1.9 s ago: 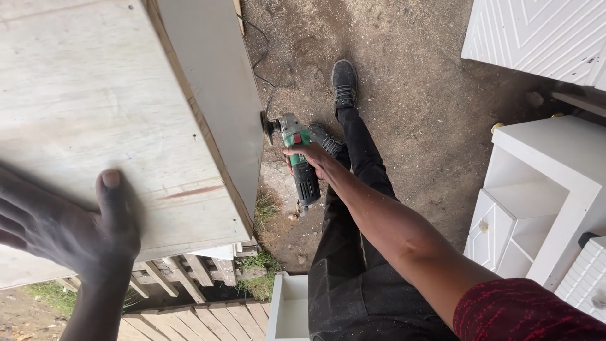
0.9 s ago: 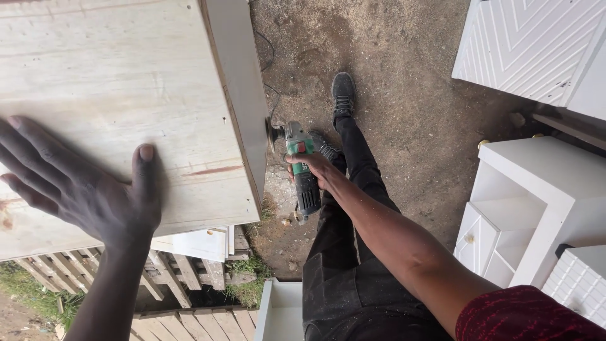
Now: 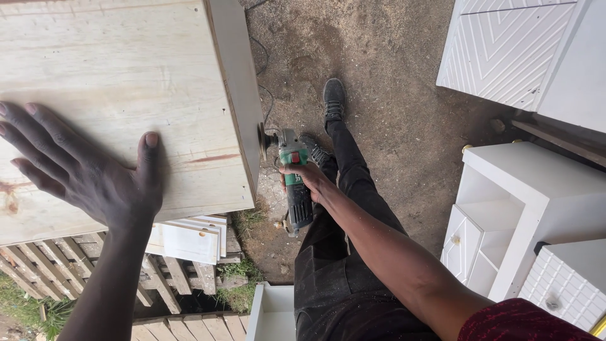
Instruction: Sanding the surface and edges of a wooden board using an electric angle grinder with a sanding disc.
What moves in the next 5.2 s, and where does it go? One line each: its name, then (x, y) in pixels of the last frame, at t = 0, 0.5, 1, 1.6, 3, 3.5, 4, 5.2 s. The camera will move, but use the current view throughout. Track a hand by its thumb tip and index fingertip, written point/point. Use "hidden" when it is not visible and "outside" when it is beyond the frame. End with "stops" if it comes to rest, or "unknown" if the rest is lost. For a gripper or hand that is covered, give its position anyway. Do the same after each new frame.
green and black angle grinder: (294, 174) (301, 193) (309, 216) (297, 208) (297, 154) (292, 153) (285, 120) (281, 69)
left hand: (152, 133)/(31, 109) (152, 135)/(31, 109) (154, 133)/(40, 116) (150, 135)/(37, 121) unknown
right hand: (281, 171)/(282, 171) (286, 190)/(289, 193) (295, 229)/(295, 216) (283, 215)/(284, 207) (288, 147)/(288, 147) (281, 148)/(281, 148) (274, 109)/(275, 113) (267, 60)/(270, 66)

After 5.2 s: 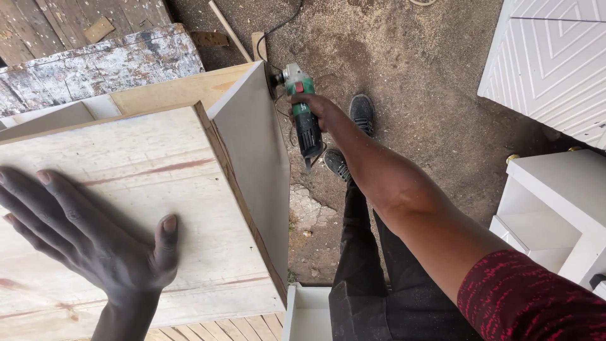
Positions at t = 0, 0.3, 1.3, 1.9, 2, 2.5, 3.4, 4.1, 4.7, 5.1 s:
green and black angle grinder: (303, 109) (302, 102) (308, 135) (307, 130) (306, 131) (312, 147) (309, 148) (311, 158) (311, 162) (310, 166)
right hand: (288, 104)/(291, 105) (287, 98)/(289, 99) (294, 127)/(297, 128) (293, 127)/(295, 128) (292, 126)/(294, 127) (296, 139)/(298, 141) (296, 142)/(297, 143) (297, 149)/(298, 151) (299, 156)/(300, 157) (298, 157)/(299, 159)

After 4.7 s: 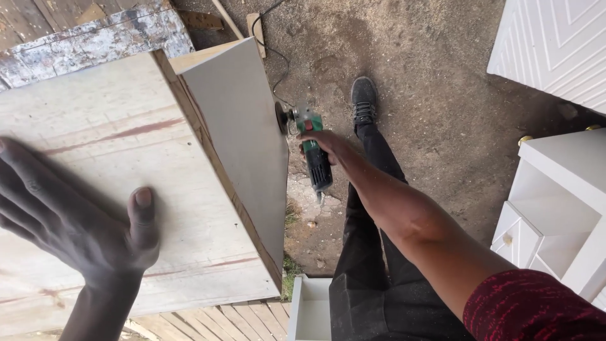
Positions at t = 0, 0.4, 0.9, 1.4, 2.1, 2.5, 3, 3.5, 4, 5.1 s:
green and black angle grinder: (312, 147) (311, 152) (315, 158) (309, 131) (301, 103) (301, 86) (305, 114) (313, 147) (308, 125) (311, 139)
right hand: (299, 141)/(300, 142) (299, 142)/(300, 145) (302, 153)/(303, 157) (294, 126)/(296, 129) (286, 98)/(289, 101) (287, 85)/(290, 86) (291, 109)/(295, 110) (299, 141)/(301, 145) (293, 119)/(295, 122) (296, 131)/(298, 135)

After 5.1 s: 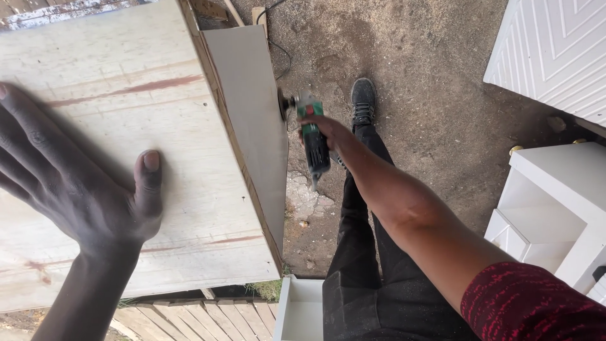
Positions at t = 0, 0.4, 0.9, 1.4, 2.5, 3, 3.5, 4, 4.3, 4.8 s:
green and black angle grinder: (312, 131) (309, 113) (310, 119) (308, 120) (309, 126) (308, 130) (307, 137) (308, 141) (311, 161) (306, 136)
left hand: (153, 153)/(5, 93) (154, 152)/outside (152, 151)/outside (151, 153)/outside (149, 153)/outside (148, 154)/outside (145, 153)/outside (156, 158)/(19, 97) (150, 152)/(12, 86) (173, 147)/outside
right hand: (297, 122)/(299, 126) (294, 103)/(296, 106) (294, 112)/(297, 115) (294, 115)/(296, 118) (294, 121)/(296, 124) (296, 125)/(297, 129) (295, 129)/(300, 131) (296, 133)/(298, 137) (300, 153)/(301, 155) (296, 126)/(298, 130)

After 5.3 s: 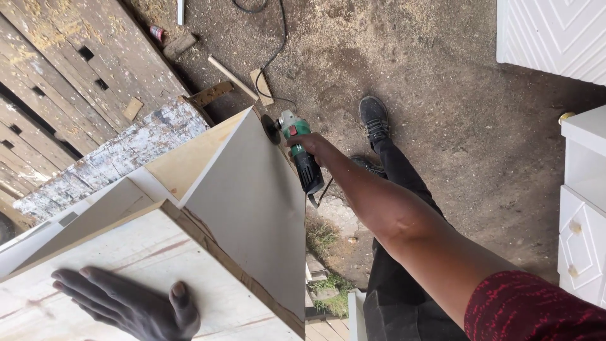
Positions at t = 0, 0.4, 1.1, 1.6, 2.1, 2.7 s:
green and black angle grinder: (299, 149) (297, 120) (318, 166) (323, 180) (322, 183) (332, 198)
left hand: (185, 282)/(84, 267) (177, 279)/(86, 266) (187, 276)/(100, 268) (178, 278)/(90, 271) stops
right hand: (286, 143)/(290, 144) (280, 121)/(289, 116) (304, 161)/(314, 159) (310, 176)/(314, 177) (309, 179)/(312, 180) (317, 195)/(320, 196)

